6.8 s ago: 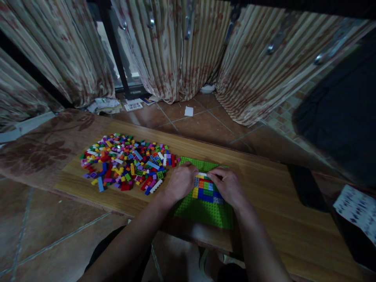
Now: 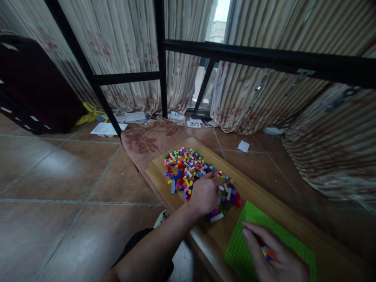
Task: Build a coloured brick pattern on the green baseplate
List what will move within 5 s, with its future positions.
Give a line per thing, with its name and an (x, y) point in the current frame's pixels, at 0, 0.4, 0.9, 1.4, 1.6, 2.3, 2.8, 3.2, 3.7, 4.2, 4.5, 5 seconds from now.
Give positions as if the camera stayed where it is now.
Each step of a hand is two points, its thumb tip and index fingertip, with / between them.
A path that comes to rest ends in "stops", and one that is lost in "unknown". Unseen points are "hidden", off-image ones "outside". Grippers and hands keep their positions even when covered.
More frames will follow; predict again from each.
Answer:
long white brick: (221, 188) (195, 177) (191, 165) stops
small red brick: hidden hidden hidden hidden hidden hidden hidden (185, 165) (231, 198) (276, 256) outside outside
left hand: (216, 188)/(222, 187) (188, 176)/(195, 173) (165, 150)/(169, 150) (159, 148)/(163, 147) (160, 148)/(164, 147) (165, 150)/(168, 150) (170, 151)/(172, 154) (171, 152)/(173, 156) (208, 171)/(209, 172) (268, 229)/(266, 231) (273, 236)/(273, 240) (273, 234)/(274, 237)
right hand: (241, 227)/(237, 222) (204, 166)/(202, 162) (201, 173)/(196, 173) (186, 170)/(183, 168) (197, 171)/(193, 173) (194, 166)/(194, 168) (184, 170)/(179, 169) (187, 167)/(185, 166) (233, 202)/(230, 193) (277, 262)/(269, 245) outside outside/(318, 281)

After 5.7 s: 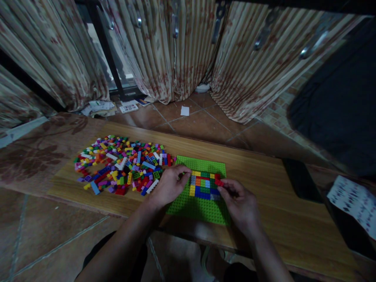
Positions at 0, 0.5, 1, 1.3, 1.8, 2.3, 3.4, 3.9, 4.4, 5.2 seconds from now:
small red brick: (219, 183) (206, 186) (202, 183) (188, 167) (196, 172) stops
left hand: (190, 174)/(193, 176) (202, 191)/(211, 185) (201, 185)/(205, 182) (188, 169)/(192, 167) (194, 173)/(199, 172) (193, 173)/(199, 173) stops
right hand: (220, 187)/(219, 183) (209, 192)/(205, 186) (210, 190)/(207, 182) (232, 182)/(229, 177) (231, 183)/(227, 179) (232, 184)/(228, 181) (229, 185)/(224, 182) (229, 185)/(223, 182) (229, 185)/(223, 182) (223, 184)/(218, 181)

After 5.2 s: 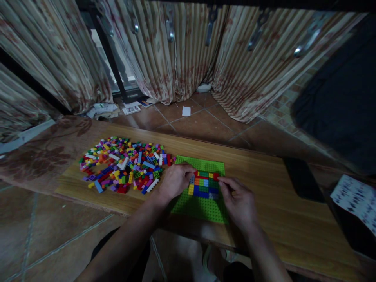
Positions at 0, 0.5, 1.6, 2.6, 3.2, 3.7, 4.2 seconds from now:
small red brick: (122, 190) (122, 190) (122, 190) (122, 190) (120, 195) (158, 188) (199, 180)
left hand: (191, 174)/(197, 176) (191, 174)/(196, 173) (191, 171)/(196, 174) (176, 185)/(177, 191) (150, 203)/(155, 207) (124, 178)/(128, 193) (173, 180)/(179, 179)
right hand: (221, 183)/(216, 180) (223, 182)/(217, 180) (221, 183)/(216, 181) (175, 189)/(178, 190) (120, 198)/(123, 192) (145, 199)/(143, 195) (199, 184)/(201, 177)

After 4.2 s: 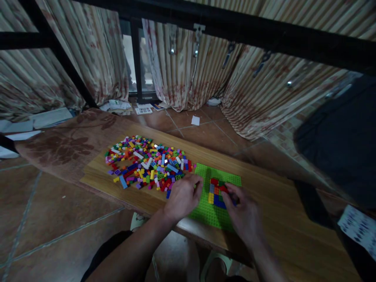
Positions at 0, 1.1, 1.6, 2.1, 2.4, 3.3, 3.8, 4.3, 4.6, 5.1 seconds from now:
small red brick: (223, 189) (213, 188) stops
left hand: (201, 185)/(204, 185) (208, 193)/(209, 192) (207, 194)/(211, 192) (205, 198)/(210, 194) (206, 199)/(210, 194) (206, 198)/(210, 196) (206, 198)/(210, 195) (206, 197)/(209, 195) (205, 196)/(208, 196) (206, 191)/(211, 185)
right hand: (224, 192)/(224, 186) (213, 192)/(214, 188) (213, 191)/(215, 188) (214, 192)/(214, 187) (215, 192)/(214, 188) (216, 192)/(213, 188) (214, 191)/(212, 188) (215, 189)/(213, 188) (216, 190)/(212, 186) (250, 187)/(246, 186)

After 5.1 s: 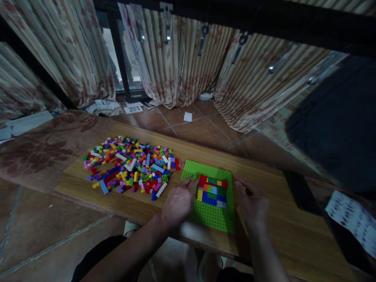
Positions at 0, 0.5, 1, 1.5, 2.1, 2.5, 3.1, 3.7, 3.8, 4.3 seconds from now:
left hand: (193, 190)/(199, 182) (194, 191)/(204, 179) (193, 191)/(203, 179) (195, 192)/(203, 180) (192, 190)/(202, 177) (188, 179)/(195, 168) (205, 190)/(212, 179) (217, 200)/(220, 186) stops
right hand: (238, 182)/(234, 181) (223, 184)/(224, 181) (226, 185)/(225, 181) (223, 184)/(223, 184) (232, 180)/(230, 180) (244, 179)/(237, 179) (234, 182)/(230, 179) (226, 184)/(223, 182) stops

